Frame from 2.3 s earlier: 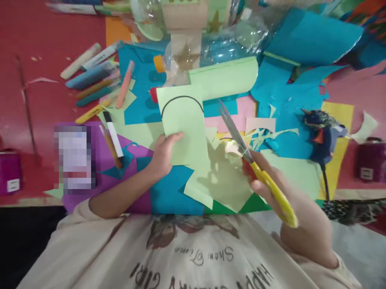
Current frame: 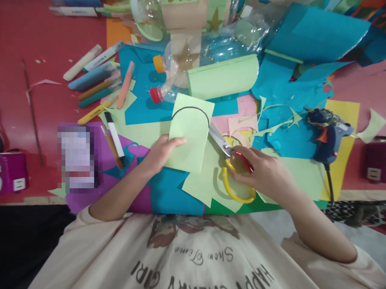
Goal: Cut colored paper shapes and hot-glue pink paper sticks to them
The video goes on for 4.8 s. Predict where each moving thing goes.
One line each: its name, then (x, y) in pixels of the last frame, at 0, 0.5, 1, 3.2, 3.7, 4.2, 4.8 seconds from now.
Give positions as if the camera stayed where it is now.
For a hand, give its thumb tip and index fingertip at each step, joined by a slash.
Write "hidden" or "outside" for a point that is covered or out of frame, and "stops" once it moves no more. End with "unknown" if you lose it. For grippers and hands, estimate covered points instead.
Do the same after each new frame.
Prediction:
scissors with red and yellow handles: (230, 154) (257, 170) (232, 165) (229, 158) (229, 155) (226, 154) (229, 152)
folded light green paper piece: (189, 133) (186, 131) (193, 139) (193, 140) hidden hidden (189, 125)
left hand: (187, 137)/(186, 139) (184, 136)/(185, 135) (191, 143)/(188, 144) (191, 145)/(194, 144) unknown
right hand: (232, 167)/(233, 152) (292, 182)/(239, 173) (256, 179)/(219, 175) (249, 167)/(221, 167) (252, 162)/(219, 165) (252, 165)/(213, 160) (267, 165)/(217, 162)

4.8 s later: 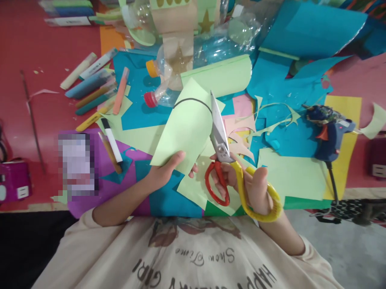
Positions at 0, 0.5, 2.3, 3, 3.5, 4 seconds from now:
scissors with red and yellow handles: (224, 156) (225, 157) (208, 165) (207, 164) (210, 165) (210, 164)
folded light green paper piece: (184, 128) (185, 132) (164, 136) stops
left hand: (187, 152)/(193, 171) (182, 154)/(188, 174) (176, 150)/(176, 165) (184, 146)/(182, 162) (185, 149)/(182, 165) (186, 143)/(182, 165)
right hand: (261, 168)/(213, 165) (265, 171)/(214, 164) (231, 180)/(198, 172) (234, 181)/(197, 169) (233, 183)/(198, 170) (238, 182)/(201, 171)

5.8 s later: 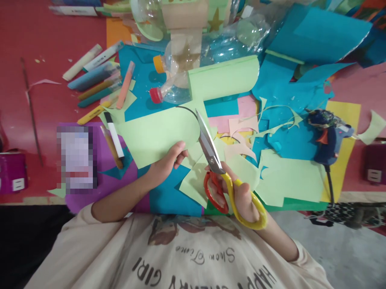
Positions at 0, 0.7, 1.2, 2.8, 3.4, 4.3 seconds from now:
left hand: (180, 142)/(181, 159) (186, 145)/(184, 163) (183, 144)/(182, 162) (183, 140)/(176, 161) (182, 147)/(175, 167) (182, 145)/(179, 162)
right hand: (246, 185)/(204, 172) (251, 177)/(206, 171) (250, 180)/(208, 172) unknown

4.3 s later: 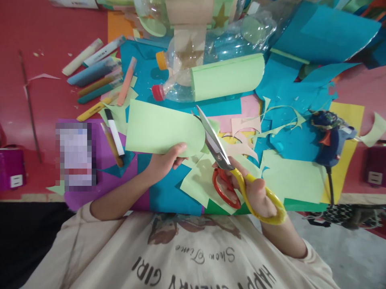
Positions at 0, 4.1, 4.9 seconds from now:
scissors with red and yellow handles: (224, 163) hidden (269, 133)
folded light green paper piece: (164, 130) (172, 124) (158, 110)
left hand: (184, 144)/(180, 161) (186, 141)/(182, 146) (175, 124)/(170, 131)

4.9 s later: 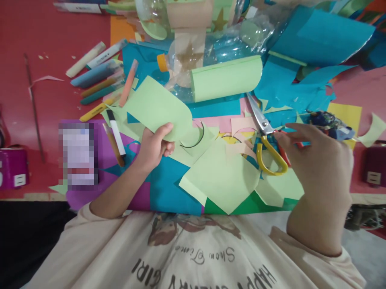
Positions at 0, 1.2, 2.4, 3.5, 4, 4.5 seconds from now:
scissors with red and yellow handles: (268, 133) (270, 133) (270, 133) (300, 147) (269, 167) (287, 156)
folded light green paper piece: (159, 110) (206, 143) (199, 136) (195, 133) stops
red-capped plastic bottle with green paper: (211, 81) (211, 81) (211, 81) (221, 97) (210, 104) (205, 83)
left hand: (175, 124)/(170, 131) (184, 130)/(179, 132) (192, 147)/(199, 135) (188, 144)/(194, 130) (187, 141)/(192, 118) (191, 142)/(192, 116)
right hand: (273, 138)/(279, 129) (222, 126)/(232, 128) (225, 138)/(229, 129) (283, 156)/(287, 143) (268, 176)/(269, 163) (273, 171)/(276, 151)

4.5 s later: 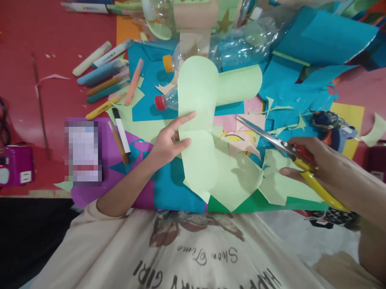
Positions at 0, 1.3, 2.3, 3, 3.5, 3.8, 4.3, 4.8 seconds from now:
scissors with red and yellow handles: (291, 153) (264, 158) (266, 160) (266, 158) (266, 158) (260, 159) stops
folded light green paper piece: (197, 130) (206, 136) (206, 136) (206, 136) (205, 136) (209, 139) stops
left hand: (196, 139)/(197, 115) (194, 154)/(204, 127) (194, 153)/(208, 126) (195, 153)/(207, 126) (195, 153)/(208, 127) (197, 157)/(212, 129) stops
right hand: (278, 168)/(280, 149) (260, 173)/(253, 152) (265, 173)/(255, 153) (261, 174)/(252, 153) (260, 174)/(251, 153) (254, 174)/(245, 153) stops

